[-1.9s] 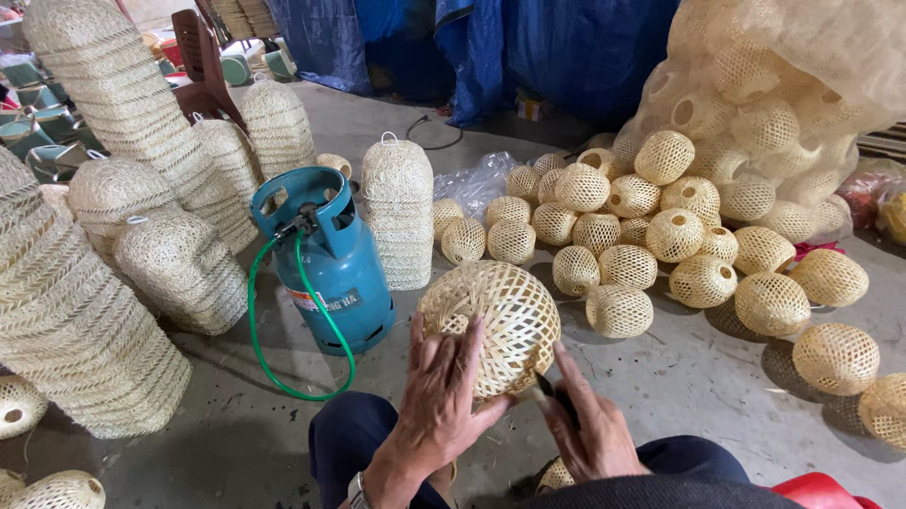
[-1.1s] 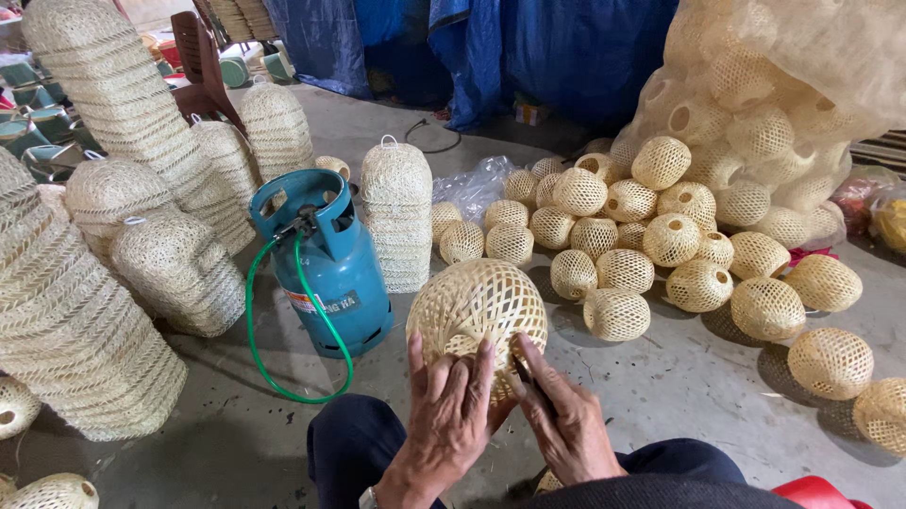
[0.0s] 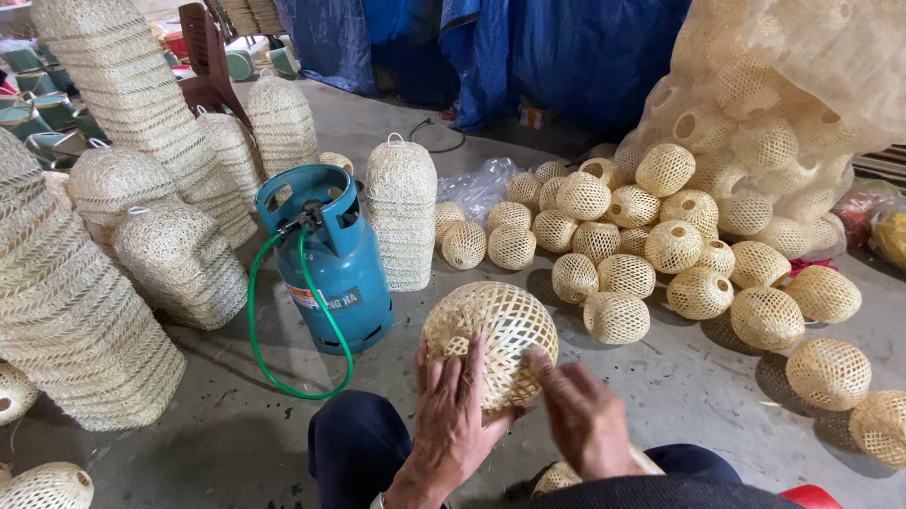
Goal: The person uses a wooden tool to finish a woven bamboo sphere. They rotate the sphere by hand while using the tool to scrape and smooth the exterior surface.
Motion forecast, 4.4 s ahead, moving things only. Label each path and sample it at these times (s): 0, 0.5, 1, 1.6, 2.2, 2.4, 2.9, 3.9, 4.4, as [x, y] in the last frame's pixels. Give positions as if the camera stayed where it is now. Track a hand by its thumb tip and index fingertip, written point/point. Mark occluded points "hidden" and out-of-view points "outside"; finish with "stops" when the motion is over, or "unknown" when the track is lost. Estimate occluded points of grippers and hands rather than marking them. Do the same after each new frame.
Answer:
woven bamboo sphere: [490, 345] [508, 348] [498, 337] [501, 344] [505, 345] [503, 348] [487, 328] [475, 322] [482, 332]
knife with wooden handle: [595, 427] [601, 450] [600, 454] [628, 415] [635, 415] [628, 415] [605, 404] [542, 411] [580, 413]
left hand: [523, 415]/[470, 332] [529, 412]/[467, 329] [513, 409]/[474, 331] [506, 419]/[481, 329] [506, 421]/[485, 327] [503, 419]/[484, 326] [513, 402]/[477, 322] [507, 397]/[486, 341] [519, 407]/[484, 337]
right hand: [543, 380]/[536, 353] [605, 365]/[578, 379] [587, 377]/[592, 344] [555, 404]/[558, 336] [552, 397]/[534, 340] [554, 394]/[534, 349] [589, 376]/[595, 336] [517, 398]/[532, 350] [549, 381]/[548, 348]

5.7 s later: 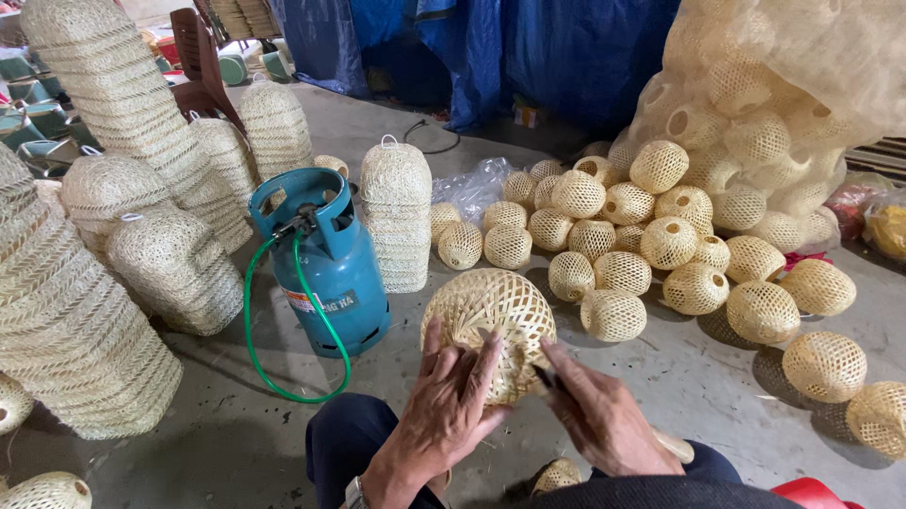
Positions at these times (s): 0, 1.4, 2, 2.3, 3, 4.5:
knife with wooden handle: [606, 413] [594, 434] [595, 414] [577, 413] [588, 412] [560, 427]
left hand: [510, 417]/[492, 332] [519, 407]/[460, 321] [517, 413]/[479, 332] [513, 421]/[487, 336] [514, 424]/[488, 337] [508, 417]/[486, 329]
right hand: [548, 393]/[549, 339] [593, 370]/[575, 362] [561, 390]/[565, 371] [540, 386]/[544, 365] [541, 393]/[544, 371] [519, 420]/[524, 388]

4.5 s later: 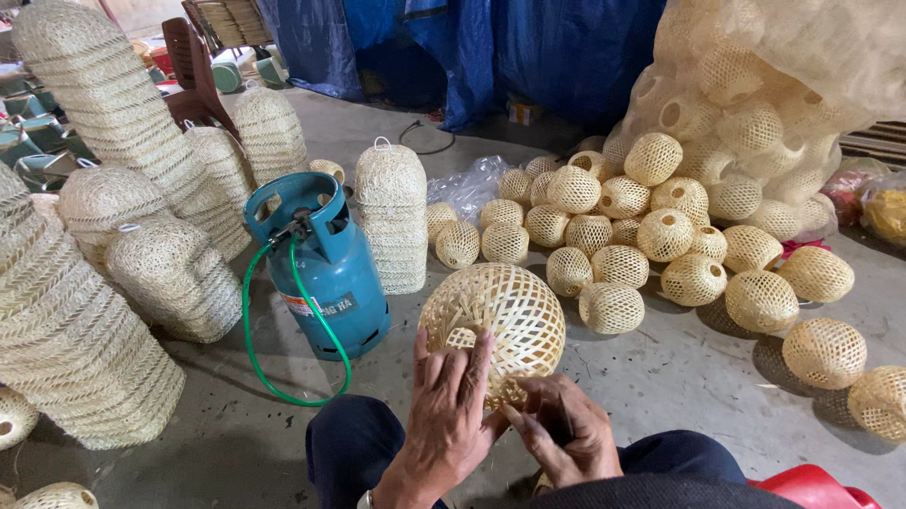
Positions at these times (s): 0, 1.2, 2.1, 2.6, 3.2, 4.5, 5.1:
woven bamboo sphere: [491, 334] [496, 343] [494, 342] [494, 344] [496, 343] [489, 342] [501, 349]
knife with wooden handle: [558, 424] [596, 420] [573, 408] [582, 417] [571, 423] [571, 407] [578, 434]
left hand: [507, 415]/[480, 328] [502, 397]/[449, 320] [510, 423]/[484, 336] [506, 428]/[488, 338] [508, 427]/[487, 340] [508, 420]/[481, 341] [513, 401]/[456, 318]
right hand: [517, 418]/[521, 386] [570, 386]/[578, 365] [540, 394]/[544, 371] [537, 406]/[546, 376] [535, 401]/[547, 371] [538, 391]/[539, 369] [559, 396]/[558, 375]

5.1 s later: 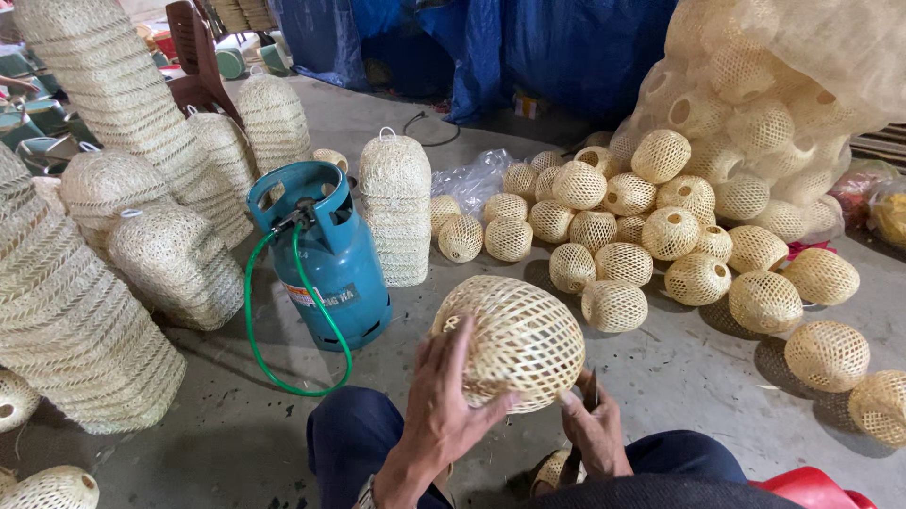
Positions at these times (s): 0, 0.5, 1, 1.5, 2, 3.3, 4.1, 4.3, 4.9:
woven bamboo sphere: [507, 344] [520, 357] [519, 347] [491, 320] [512, 345] [526, 361] [520, 359] [516, 355] [512, 360]
knife with wooden handle: [582, 430] [603, 430] [596, 448] [619, 432] [616, 404] [629, 430] [629, 439] [631, 426] [605, 411]
left hand: [519, 396]/[464, 311] [517, 424]/[480, 319] [524, 425]/[498, 346] [511, 402]/[511, 359] [518, 421]/[514, 355] [496, 397]/[461, 324] [487, 401]/[450, 319] [488, 405]/[447, 322] [490, 414]/[448, 326]
right hand: [564, 392]/[563, 371] [599, 370]/[582, 375] [606, 368]/[584, 365] [573, 395]/[564, 353] [595, 378]/[589, 346] [612, 379]/[601, 357] [601, 384]/[604, 354] [590, 401]/[599, 368] [550, 415]/[557, 379]

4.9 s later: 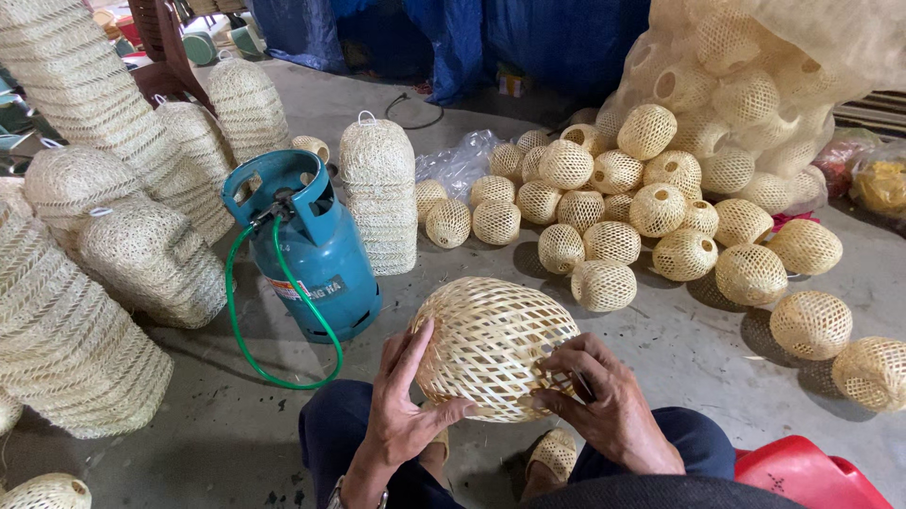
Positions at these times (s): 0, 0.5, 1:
left hand: [476, 406]/[430, 319] [475, 417]/[435, 324] [465, 422]/[438, 320]
right hand: [537, 403]/[544, 367] [550, 388]/[540, 364] [549, 412]/[533, 366]

